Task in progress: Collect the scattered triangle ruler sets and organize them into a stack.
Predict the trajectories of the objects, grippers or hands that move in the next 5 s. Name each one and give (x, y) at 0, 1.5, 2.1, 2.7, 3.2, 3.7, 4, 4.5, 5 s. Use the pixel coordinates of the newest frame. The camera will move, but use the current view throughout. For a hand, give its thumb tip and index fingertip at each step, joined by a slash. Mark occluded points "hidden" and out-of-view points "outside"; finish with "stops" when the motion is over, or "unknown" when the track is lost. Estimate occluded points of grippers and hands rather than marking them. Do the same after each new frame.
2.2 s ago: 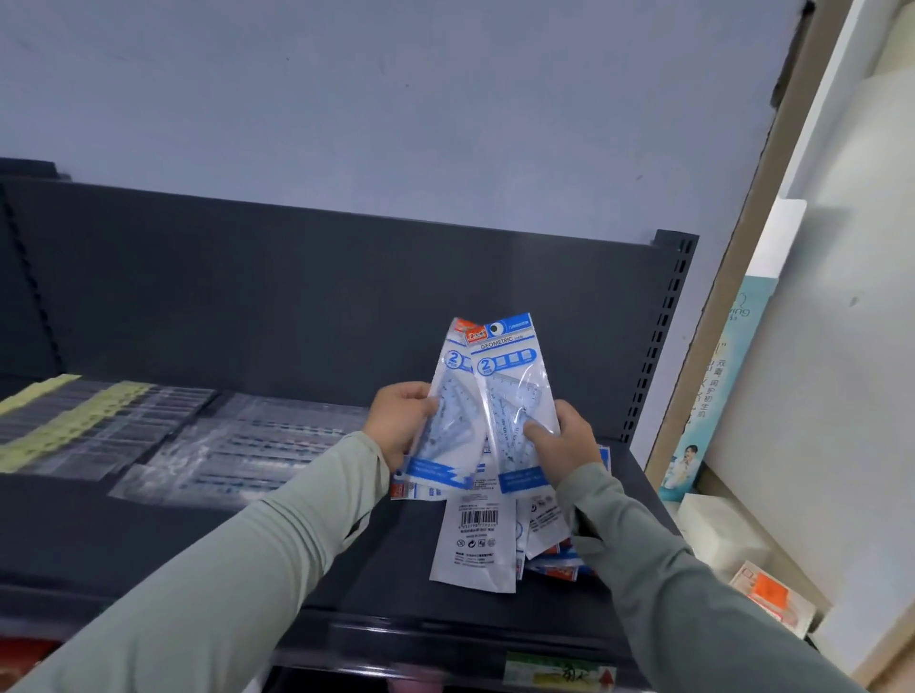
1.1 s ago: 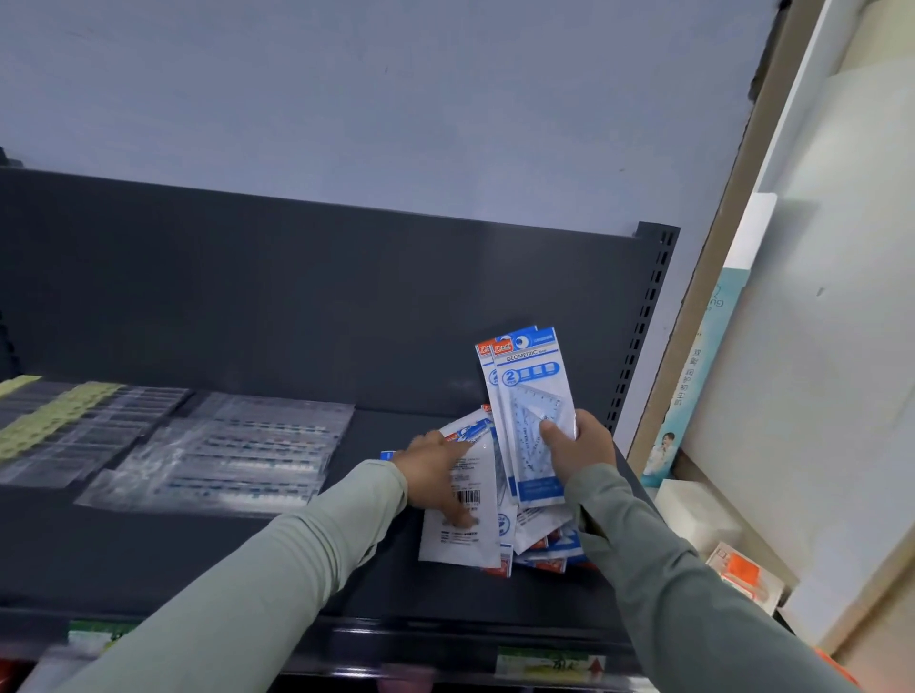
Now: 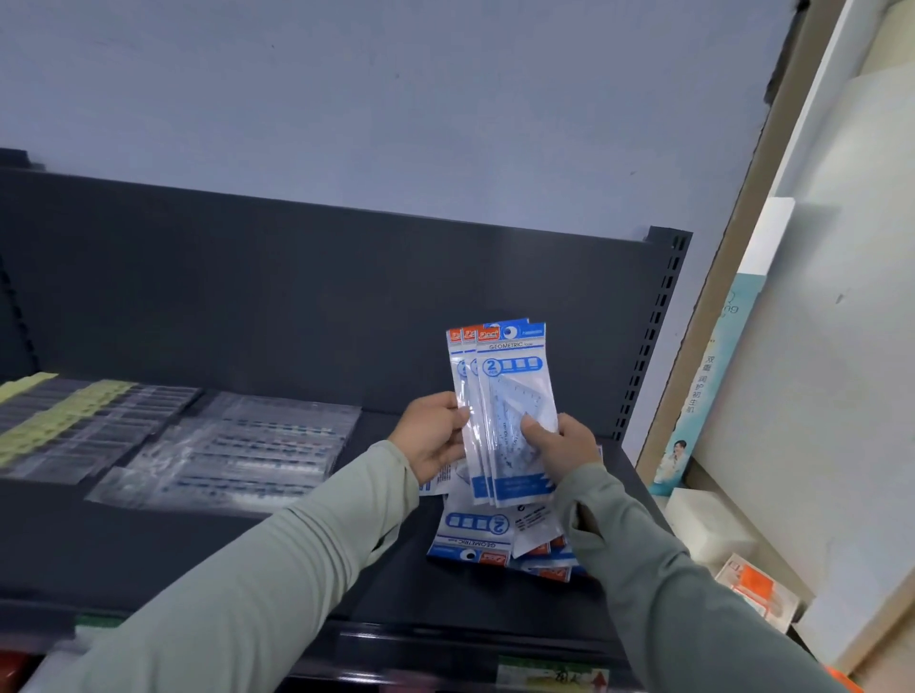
stack of blue-white triangle ruler packs: (510, 414) (490, 416) (446, 471) (426, 532) (437, 537) (431, 528) (426, 525) (433, 535) (423, 531)
blue-white triangle ruler pack: hidden hidden hidden (495, 471) (517, 484) (476, 431) (426, 477) hidden hidden
left hand: (468, 417)/(484, 411) (446, 435)/(450, 430) (440, 442)/(447, 447) (436, 476)/(445, 454) (483, 478)/(494, 461) (466, 404)/(461, 421) (459, 467)/(447, 480) (429, 501)/(428, 472) (433, 505)/(429, 486)
right hand: (525, 419)/(534, 440) (506, 414)/(509, 415) (478, 464)/(481, 469) (436, 529)/(426, 464) (447, 537)/(434, 490) (451, 532)/(454, 501) (457, 580)/(458, 510) (449, 548)/(451, 505) (443, 547)/(434, 497)

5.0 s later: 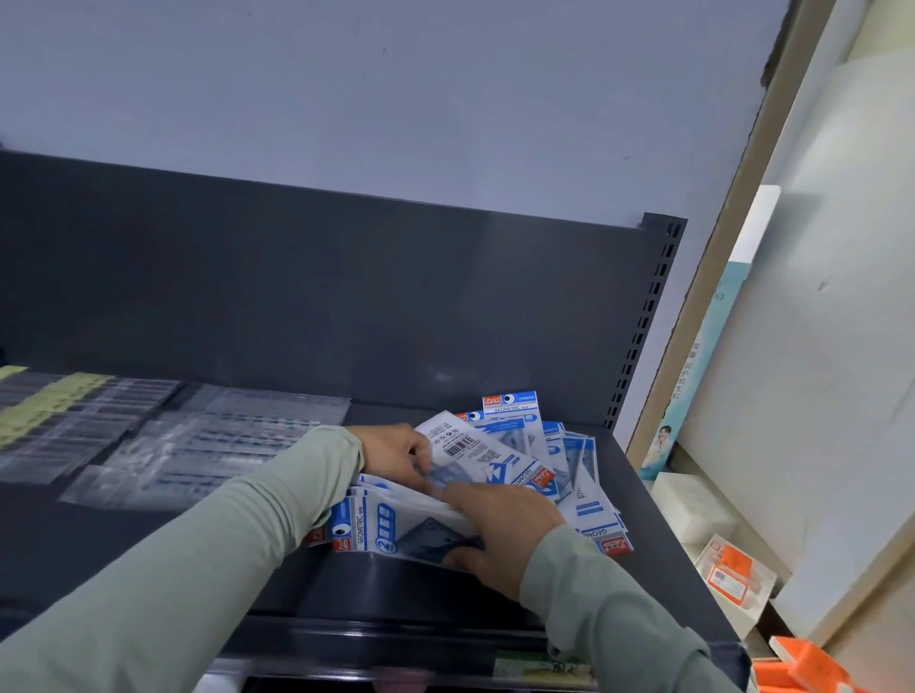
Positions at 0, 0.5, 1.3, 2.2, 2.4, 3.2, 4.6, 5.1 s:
stack of blue-white triangle ruler packs: (417, 526) (417, 525) (435, 531) (425, 518) (422, 520) (427, 521) (420, 519) (445, 541)
blue-white triangle ruler pack: (483, 456) (483, 456) (505, 466) (472, 402) (455, 428) (457, 457) hidden hidden
blue-white triangle ruler pack: hidden hidden hidden (517, 424) (517, 424) (517, 424) (517, 424) (496, 434)
left hand: (426, 498)/(422, 479) (414, 492)/(410, 487) (472, 492)/(490, 452) (455, 395)/(462, 385) (433, 417)/(434, 390) (450, 462)/(438, 452) (459, 479)/(446, 491) (488, 497)/(519, 454)
right hand: (438, 541)/(428, 491) (439, 544)/(438, 493) (446, 542)/(452, 499) (448, 530)/(460, 499) (448, 534)/(458, 502) (451, 538)/(463, 491) (442, 544)/(456, 461) (463, 566)/(479, 516)

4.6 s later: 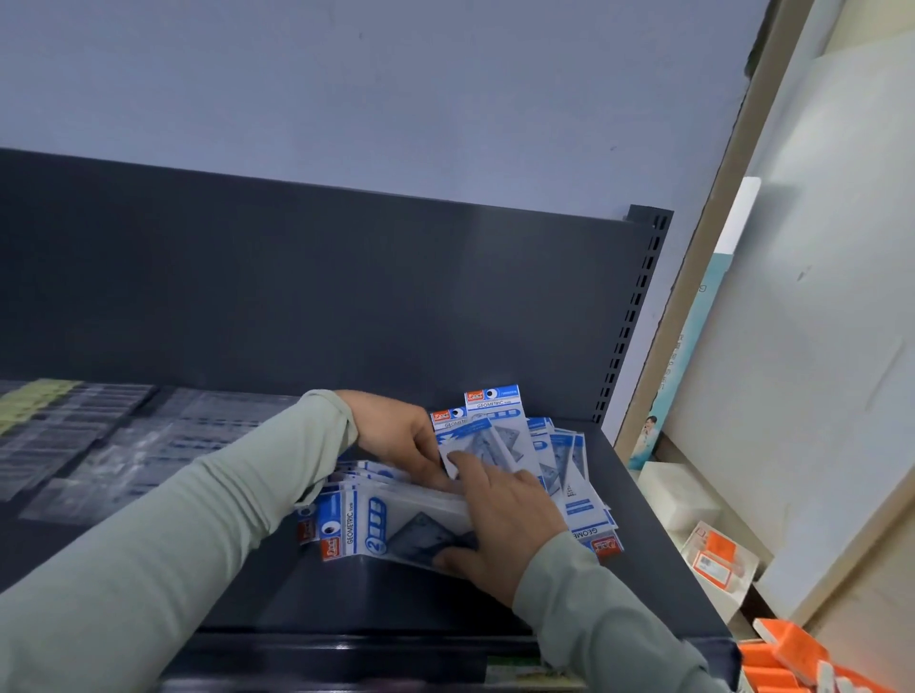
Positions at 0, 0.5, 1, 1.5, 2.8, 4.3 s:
stack of blue-white triangle ruler packs: (407, 524) (433, 547) (428, 531) (420, 535) (430, 523) (424, 518)
blue-white triangle ruler pack: (500, 424) (485, 433) (466, 398) (428, 439) hidden hidden
left hand: (446, 482)/(434, 494) (478, 497)/(508, 453) (462, 402)/(473, 379) (412, 448)/(376, 377) (470, 480)/(467, 484) (465, 466)/(444, 483)
right hand: (431, 550)/(443, 463) (452, 572)/(468, 520) (455, 554)/(473, 519) (448, 556)/(462, 514) (456, 567)/(463, 470) (447, 544)/(461, 449)

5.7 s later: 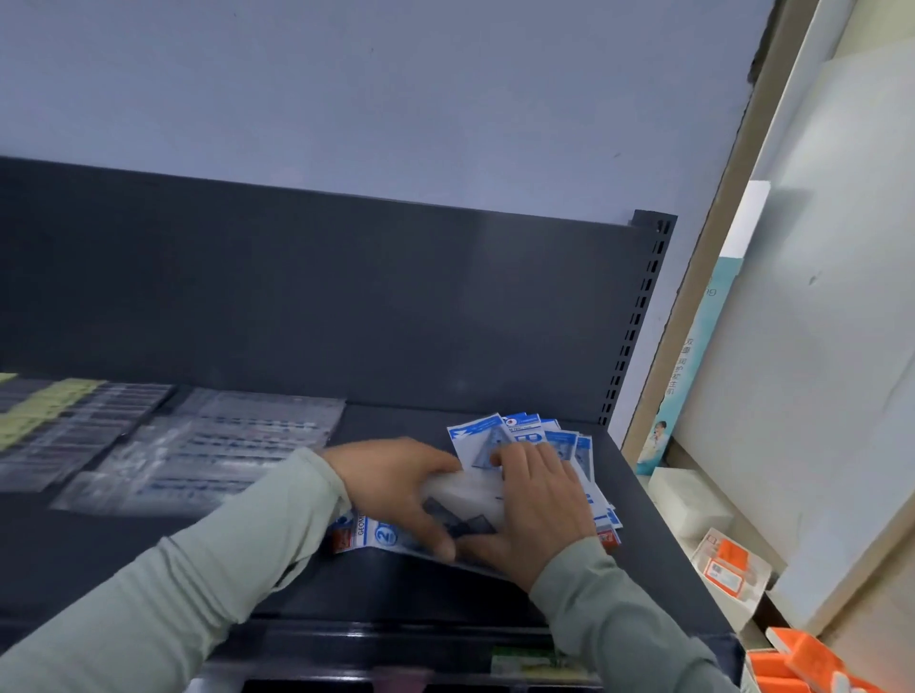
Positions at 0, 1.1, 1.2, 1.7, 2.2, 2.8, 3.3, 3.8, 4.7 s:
stack of blue-white triangle ruler packs: (436, 514) (446, 532) (445, 530) (434, 532) (428, 525) (439, 523) (450, 531) (455, 528) (460, 537)
blue-white triangle ruler pack: (483, 446) (488, 451) (484, 451) (455, 456) (429, 443) hidden hidden hidden hidden
blue-white triangle ruler pack: hidden hidden hidden hidden hidden (513, 462) (490, 455) (456, 453) hidden
left hand: (460, 547)/(449, 502) (451, 546)/(435, 501) (450, 547)/(436, 502) (437, 542)/(433, 496) (431, 538)/(417, 487) (448, 541)/(447, 470) (459, 554)/(449, 497) (470, 554)/(476, 433) (466, 561)/(472, 502)
right hand: (441, 562)/(488, 477) (496, 452)/(527, 468) (506, 458)/(524, 454) (448, 466)/(464, 419) (430, 431)/(458, 425) (506, 419)/(516, 445) (496, 486)/(519, 451) (479, 473)/(490, 497) (501, 451)/(507, 440)

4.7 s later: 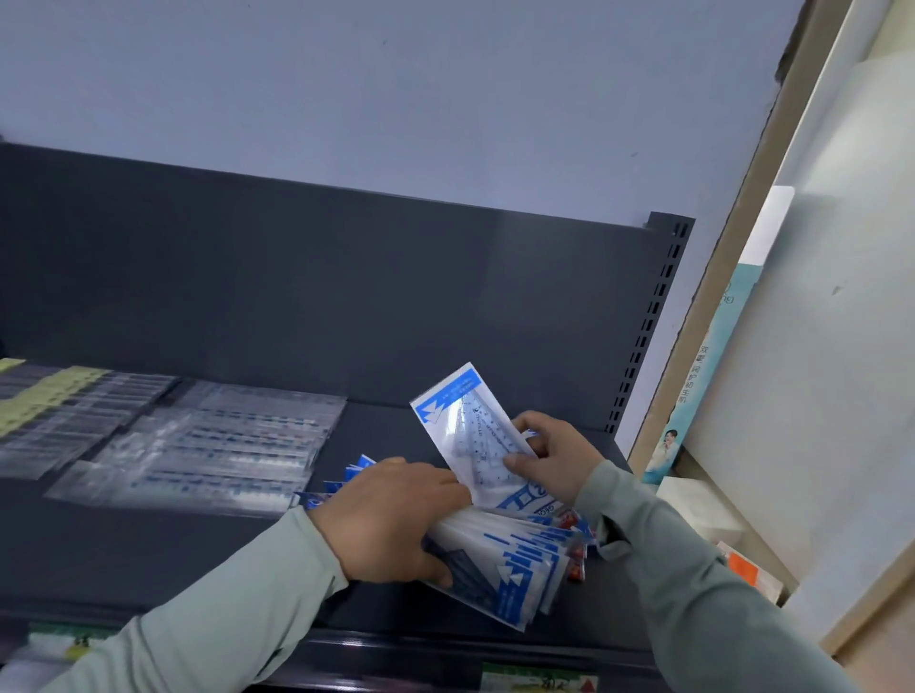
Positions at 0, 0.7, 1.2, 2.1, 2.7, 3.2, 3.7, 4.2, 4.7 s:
stack of blue-white triangle ruler packs: (455, 546) (455, 545) (459, 535) (454, 540) (454, 541) (455, 543) (461, 543) (457, 528) (464, 526)
blue-white triangle ruler pack: (483, 443) (496, 446) (484, 492) hidden hidden hidden hidden hidden hidden
blue-white triangle ruler pack: hidden hidden (509, 463) (490, 444) (507, 442) (508, 450) (481, 458) (470, 438) hidden
left hand: (460, 571)/(469, 509) (460, 574)/(466, 513) (461, 565)/(482, 459) (464, 570)/(467, 505) (463, 571)/(462, 507) (463, 571)/(461, 508) (462, 569)/(465, 502) (463, 550)/(463, 488) (467, 553)/(478, 475)
right hand: (501, 458)/(508, 446) (520, 424)/(524, 425) (514, 506)/(504, 500) (517, 442)/(524, 445) (527, 439)/(533, 423) (521, 429)/(506, 436) (487, 462)/(505, 415) (498, 421)/(500, 413) (532, 438)/(539, 460)

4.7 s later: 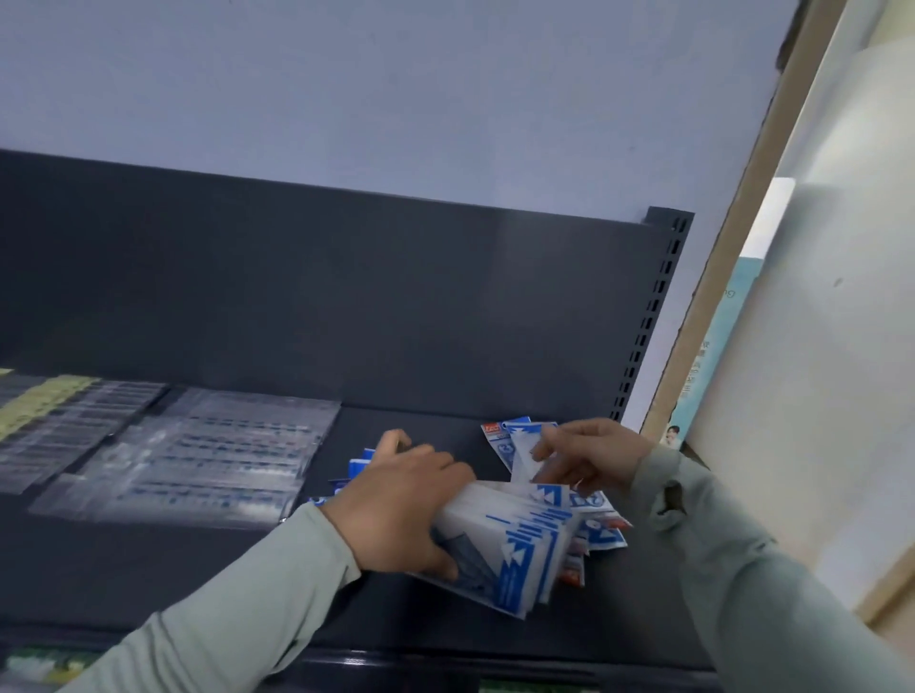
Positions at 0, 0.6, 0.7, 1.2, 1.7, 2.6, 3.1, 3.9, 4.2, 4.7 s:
stack of blue-white triangle ruler packs: (460, 536) (463, 547) (463, 546) (460, 554) (457, 559) (458, 557) (457, 552) (461, 543) (461, 547) (463, 552)
blue-white triangle ruler pack: (550, 469) (547, 474) (539, 469) (499, 478) (493, 459) (488, 461) hidden hidden hidden hidden
blue-white triangle ruler pack: hidden hidden hidden hidden hidden hidden (497, 458) (476, 501) hidden hidden
blue-white triangle ruler pack: hidden hidden hidden hidden hidden hidden (527, 513) (516, 488) (512, 481) (513, 447)
left hand: (463, 564)/(474, 482) (460, 577)/(478, 516) (459, 576)/(477, 515) (456, 583)/(485, 517) (453, 586)/(480, 522) (459, 587)/(486, 507) (464, 587)/(468, 511) (465, 582)/(492, 443) (465, 588)/(476, 514) (460, 594)/(472, 517)
right hand: (530, 442)/(537, 465) (536, 459)/(553, 447) (543, 453)/(555, 451) (489, 456)/(509, 436) (495, 471)/(518, 447) (489, 470)/(513, 464) (507, 451)/(508, 457) (488, 491)/(502, 490) (508, 485)/(549, 491) (533, 435)/(538, 442)

